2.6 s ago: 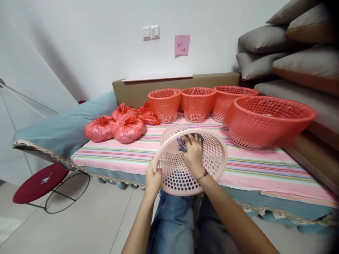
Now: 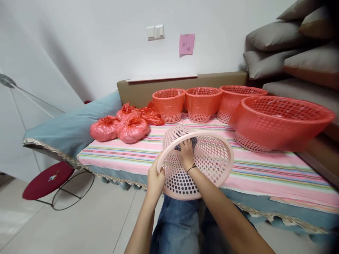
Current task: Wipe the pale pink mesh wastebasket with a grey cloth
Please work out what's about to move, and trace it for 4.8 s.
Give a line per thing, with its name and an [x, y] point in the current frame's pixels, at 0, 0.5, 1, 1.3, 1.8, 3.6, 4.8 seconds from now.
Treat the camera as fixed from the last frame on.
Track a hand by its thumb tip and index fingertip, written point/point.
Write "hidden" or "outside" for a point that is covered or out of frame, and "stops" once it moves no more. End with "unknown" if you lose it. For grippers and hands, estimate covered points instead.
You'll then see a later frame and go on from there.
grey cloth with purple trim: [186, 145] [187, 161] [189, 183] [194, 195] [218, 186] [191, 192] [194, 147]
left hand: [163, 170]/[165, 154] [164, 170]/[167, 155] [163, 171]/[166, 155] [166, 173]/[163, 161] [161, 170]/[163, 160] [162, 168]/[163, 157] [168, 172]/[167, 156]

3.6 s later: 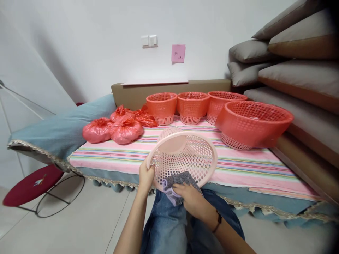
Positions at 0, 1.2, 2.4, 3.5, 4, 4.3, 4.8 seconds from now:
grey cloth with purple trim: [180, 186] [183, 145] [171, 161] [205, 177] [181, 171] [178, 183] [177, 182]
left hand: [153, 165]/[155, 155] [160, 169]/[158, 154] [158, 170]/[157, 157] [154, 159]/[160, 144] [159, 169]/[157, 158] [158, 170]/[155, 159] [158, 170]/[155, 161]
right hand: [186, 197]/[168, 191] [190, 155]/[182, 141] [168, 164]/[167, 161] [207, 188]/[194, 187] [195, 186]/[180, 168] [176, 201]/[170, 185] [190, 192]/[179, 183]

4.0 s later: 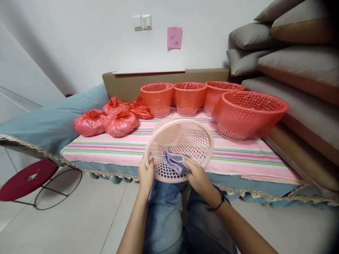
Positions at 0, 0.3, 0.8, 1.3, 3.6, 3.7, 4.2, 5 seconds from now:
pale pink mesh wastebasket: [179, 150] [178, 150] [177, 151] [177, 151] [179, 152] [180, 152] [178, 152] [185, 154]
grey cloth with purple trim: [176, 162] [173, 174] [172, 173] [176, 174] hidden [171, 169] [189, 176] [180, 141]
left hand: [154, 161]/[152, 151] [153, 162]/[150, 152] [153, 162]/[150, 154] [153, 162]/[151, 153] [150, 158]/[153, 146] [150, 158]/[153, 145] [145, 151]/[156, 141] [157, 162]/[156, 151]
right hand: [189, 176]/[175, 159] [172, 191]/[166, 176] [185, 182]/[174, 174] [193, 172]/[186, 172] unknown

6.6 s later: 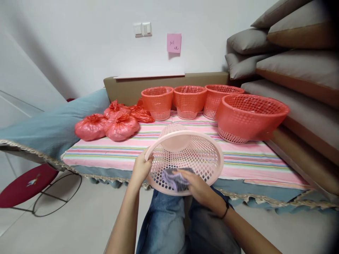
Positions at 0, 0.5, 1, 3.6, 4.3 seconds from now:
grey cloth with purple trim: [178, 179] [165, 150] [162, 179] [175, 187] [172, 141]
left hand: [153, 157]/[156, 148] [151, 166]/[156, 153] [151, 155]/[152, 153] [155, 162]/[152, 156] [157, 166]/[155, 156]
right hand: [188, 184]/[172, 173] [163, 153]/[157, 148] [170, 189]/[153, 184] [180, 199]/[161, 189] [173, 144]/[170, 137]

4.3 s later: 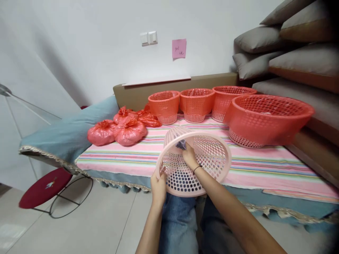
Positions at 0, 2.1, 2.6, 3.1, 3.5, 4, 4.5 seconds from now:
pale pink mesh wastebasket: [192, 162] [192, 164] [190, 163] [181, 158] [191, 159] [194, 159] [190, 159]
grey cloth with purple trim: [181, 145] [182, 156] [190, 169] [201, 189] [185, 155] [181, 153] [186, 176]
left hand: [167, 172]/[164, 162] [162, 169]/[164, 157] [162, 171]/[158, 160] [154, 164]/[157, 154] [160, 160]/[168, 148] [162, 160]/[171, 148] [159, 160]/[164, 147]
right hand: [182, 148]/[178, 142] [173, 160]/[173, 155] unknown

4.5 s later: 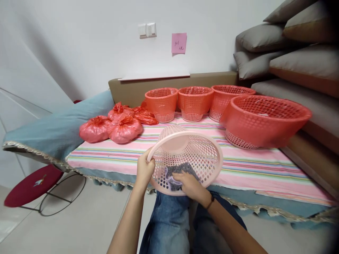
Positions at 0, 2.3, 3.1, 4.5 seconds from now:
pale pink mesh wastebasket: [185, 160] [188, 161] [195, 165] [190, 165]
grey cloth with purple trim: [181, 176] [185, 194] [185, 162] [198, 200]
left hand: [153, 161]/[159, 148] [153, 166]/[160, 162] [166, 173]/[166, 161] [157, 169]/[163, 155]
right hand: [185, 190]/[169, 183] [192, 209]/[172, 201] [195, 172]/[182, 157] [202, 216]/[185, 207]

